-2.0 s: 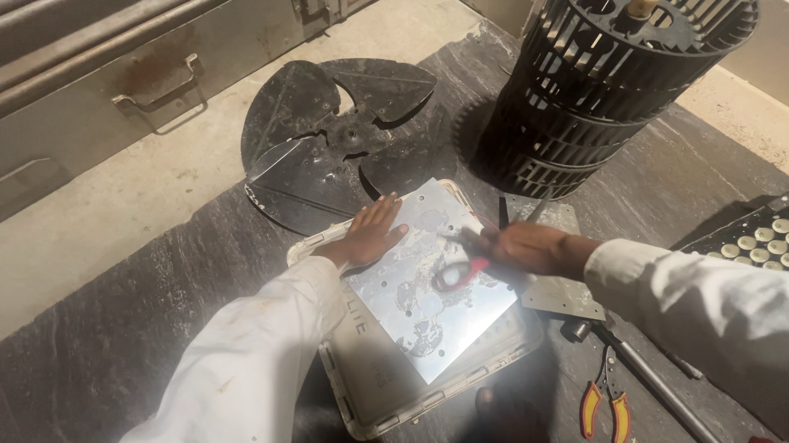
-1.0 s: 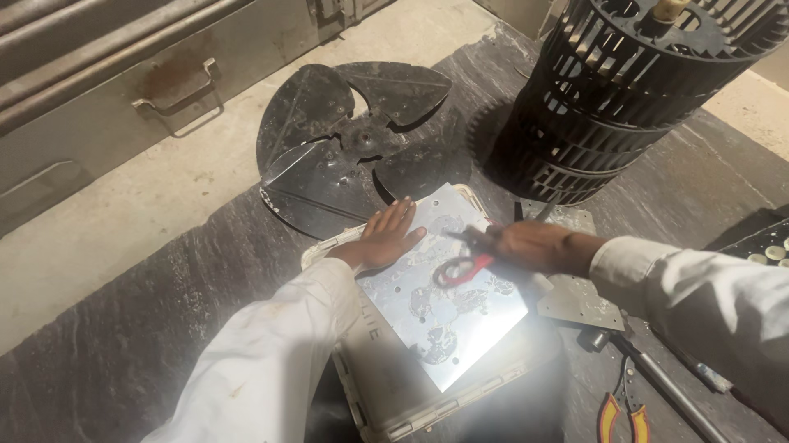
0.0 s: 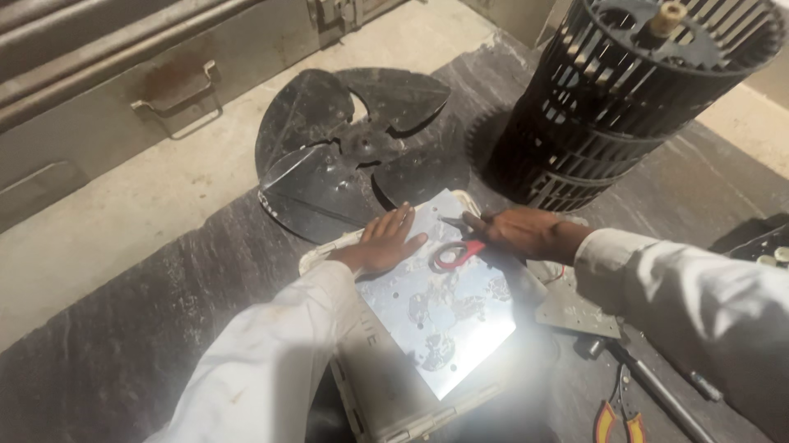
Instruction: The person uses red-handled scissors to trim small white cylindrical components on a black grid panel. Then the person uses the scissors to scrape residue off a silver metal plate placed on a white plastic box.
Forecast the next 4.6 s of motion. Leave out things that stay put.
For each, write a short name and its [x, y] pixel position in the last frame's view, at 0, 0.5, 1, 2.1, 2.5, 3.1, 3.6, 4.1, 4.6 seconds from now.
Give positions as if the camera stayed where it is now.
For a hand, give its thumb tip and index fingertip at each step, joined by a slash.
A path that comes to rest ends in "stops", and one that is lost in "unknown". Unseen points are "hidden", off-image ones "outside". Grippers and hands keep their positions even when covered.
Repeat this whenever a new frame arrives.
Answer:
red-handled scissors: [469, 242] [466, 247] [464, 262] [464, 250] [464, 254] [464, 270] [473, 253] [474, 236] [471, 247]
right hand: [483, 243]/[456, 216] [481, 243]/[457, 217] [484, 251]/[454, 226] [475, 251]/[454, 226] [486, 259]/[458, 228] [485, 267]/[458, 236] [479, 251]/[456, 229] [482, 245]/[464, 220] [482, 246]/[471, 226]

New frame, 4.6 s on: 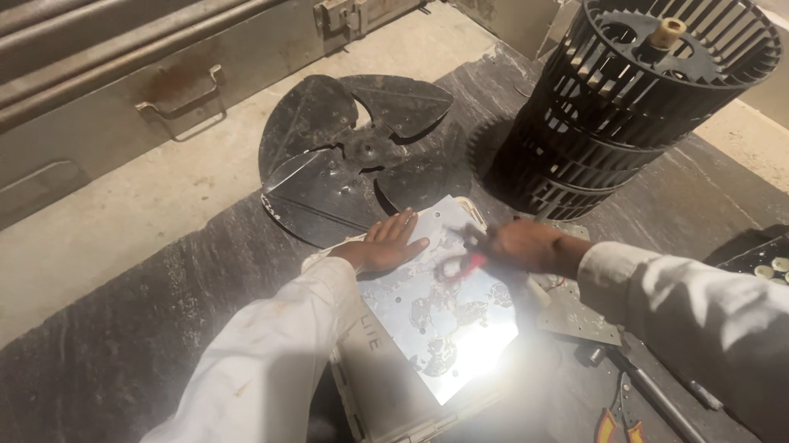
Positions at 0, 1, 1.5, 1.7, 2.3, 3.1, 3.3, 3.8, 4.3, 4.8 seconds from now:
red-handled scissors: [471, 253] [475, 271] [474, 248] [472, 268] [477, 262] [479, 245] [474, 271] [477, 272] [480, 265] [484, 254]
right hand: [482, 253]/[472, 233] [485, 265]/[460, 239] [487, 257]/[480, 255] [485, 256]/[479, 253] [487, 263]/[474, 242] [488, 245]/[495, 251] [490, 270]/[494, 270] [498, 282]/[468, 249] [491, 261]/[494, 263] [495, 252]/[497, 252]

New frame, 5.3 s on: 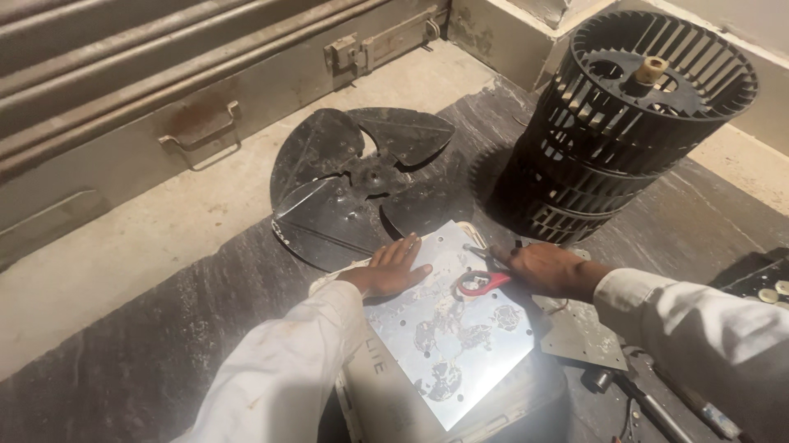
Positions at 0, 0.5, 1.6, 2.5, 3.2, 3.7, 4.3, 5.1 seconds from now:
red-handled scissors: [492, 271] [492, 275] [493, 290] [491, 276] [477, 301] [455, 332] [460, 292] [458, 308]
right hand: [505, 278]/[497, 263] [501, 277]/[499, 267] [510, 299]/[495, 284] [509, 285]/[508, 280] [489, 294]/[494, 295] [478, 335]/[478, 321] [481, 298]/[484, 295] [480, 309]/[480, 293]

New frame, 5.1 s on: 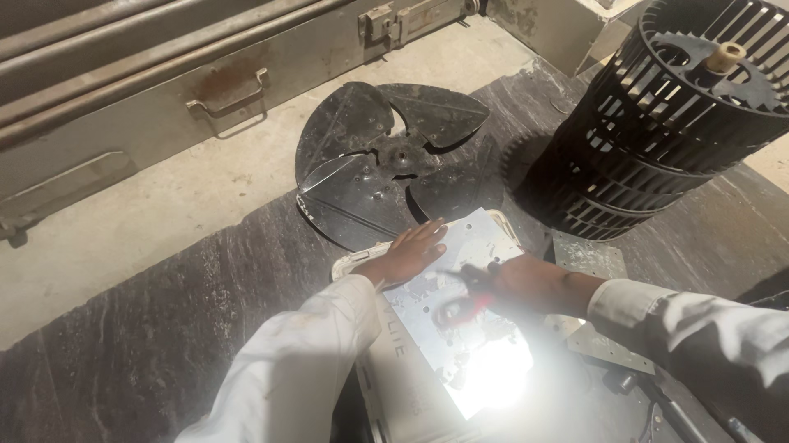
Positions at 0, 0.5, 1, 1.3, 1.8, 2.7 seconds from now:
left hand: [445, 246]/[447, 225] [430, 255]/[449, 225] stops
right hand: [497, 298]/[497, 283] [498, 289]/[508, 286] [491, 297]/[468, 271] [493, 303]/[471, 281] [494, 295]/[483, 279] [484, 289]/[474, 266]

